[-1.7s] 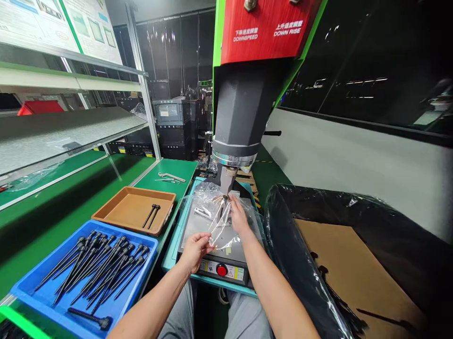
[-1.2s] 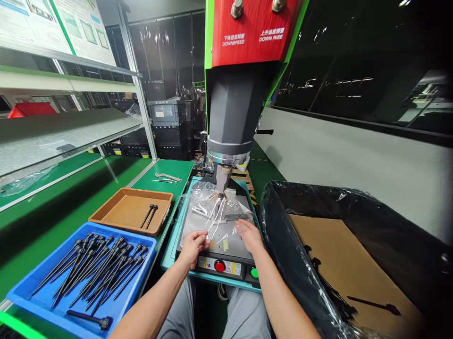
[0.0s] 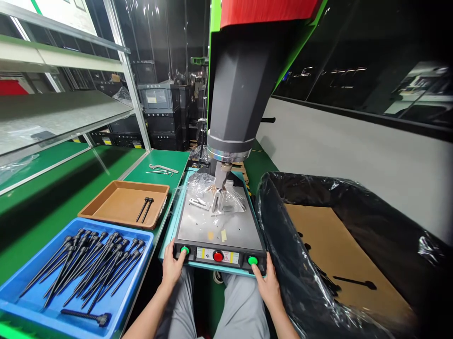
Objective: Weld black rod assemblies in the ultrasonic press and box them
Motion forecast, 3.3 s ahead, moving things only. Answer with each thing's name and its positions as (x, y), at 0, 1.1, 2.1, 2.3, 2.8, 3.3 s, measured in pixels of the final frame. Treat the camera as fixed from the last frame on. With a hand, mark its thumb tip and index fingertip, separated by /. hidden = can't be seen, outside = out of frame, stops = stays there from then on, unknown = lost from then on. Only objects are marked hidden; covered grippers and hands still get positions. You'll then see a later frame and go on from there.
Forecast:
black rod with round head: (217, 195) (217, 195) (219, 193) (220, 194) (221, 261) (200, 257)
left hand: (183, 249)/(176, 238) (216, 241)/(216, 231) (209, 226)/(212, 217) (208, 223)/(211, 214) (206, 219)/(206, 212) (200, 266)/(201, 268)
right hand: (254, 263)/(267, 252) (255, 266)/(265, 252) (218, 190)/(220, 185) (219, 187)/(219, 185) (222, 236)/(221, 238) (211, 240)/(209, 233)

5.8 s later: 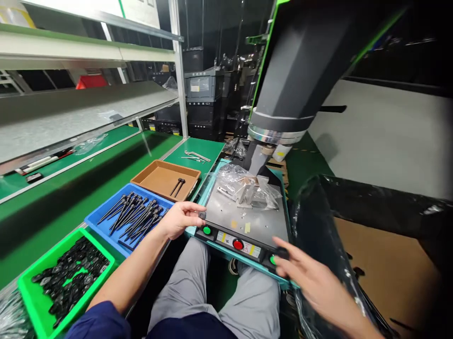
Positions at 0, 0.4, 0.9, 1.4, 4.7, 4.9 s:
black rod with round head: (285, 256) (244, 251) (245, 249) (250, 260) (247, 188) (246, 189)
small round black cap: (202, 215) (232, 228) (241, 233) (250, 241) hidden hidden
left hand: (202, 223)/(203, 210) (233, 232)/(235, 223) (240, 236)/(242, 228) (245, 240)/(246, 230) (242, 203)/(238, 204) (242, 203)/(238, 205)
right hand: (270, 260)/(265, 239) (239, 243)/(236, 234) (240, 240)/(240, 232) (251, 248)/(250, 234) (250, 177)/(250, 175) (252, 177)/(250, 176)

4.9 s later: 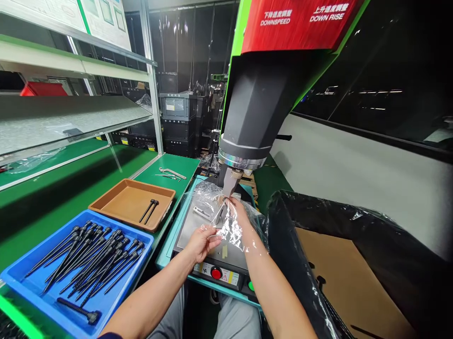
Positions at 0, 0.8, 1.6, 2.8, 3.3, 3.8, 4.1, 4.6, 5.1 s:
left hand: (217, 229)/(213, 230) (218, 231)/(213, 234) (221, 236)/(214, 239) (183, 259)/(175, 243) (183, 260)/(175, 244) (200, 253)/(200, 251) (214, 239)/(216, 231) (207, 230)/(204, 218) (217, 232)/(211, 217)

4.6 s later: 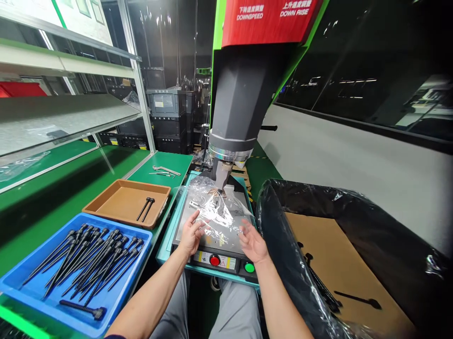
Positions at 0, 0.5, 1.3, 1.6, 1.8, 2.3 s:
black rod with round head: (217, 201) (217, 201) (215, 228) (213, 312) (210, 309) (208, 246)
left hand: (203, 220)/(200, 210) (212, 222)/(206, 209) (209, 214)/(204, 204) (210, 222)/(205, 211) (208, 229)/(202, 216) (209, 258)/(210, 253)
right hand: (248, 226)/(243, 222) (220, 199)/(221, 194) (221, 212)/(221, 215) (201, 277)/(204, 278) (201, 278)/(201, 275) (214, 238)/(218, 230)

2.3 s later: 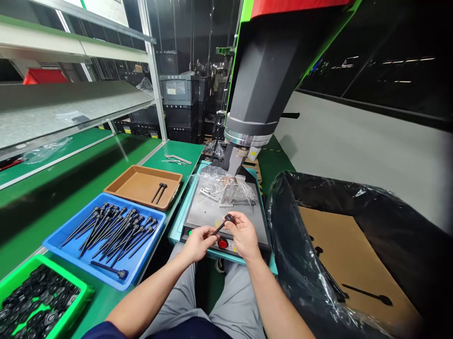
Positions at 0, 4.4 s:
black rod with round head: (220, 227) (153, 192)
left hand: (220, 238)/(221, 235) (179, 217)/(181, 210)
right hand: (226, 221)/(229, 214) (256, 269)/(257, 272)

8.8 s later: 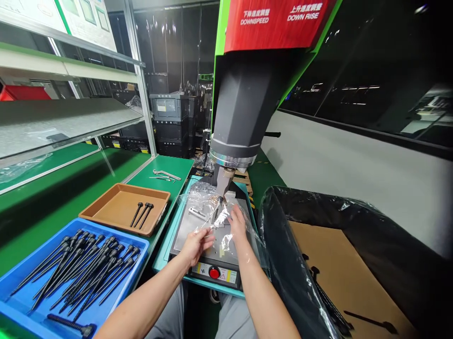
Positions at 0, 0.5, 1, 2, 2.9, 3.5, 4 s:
left hand: (208, 228)/(210, 229) (204, 228)/(207, 230) (206, 230)/(208, 231) (178, 261)/(172, 247) (178, 260)/(172, 247) (186, 250)/(186, 243) (191, 222)/(193, 225)

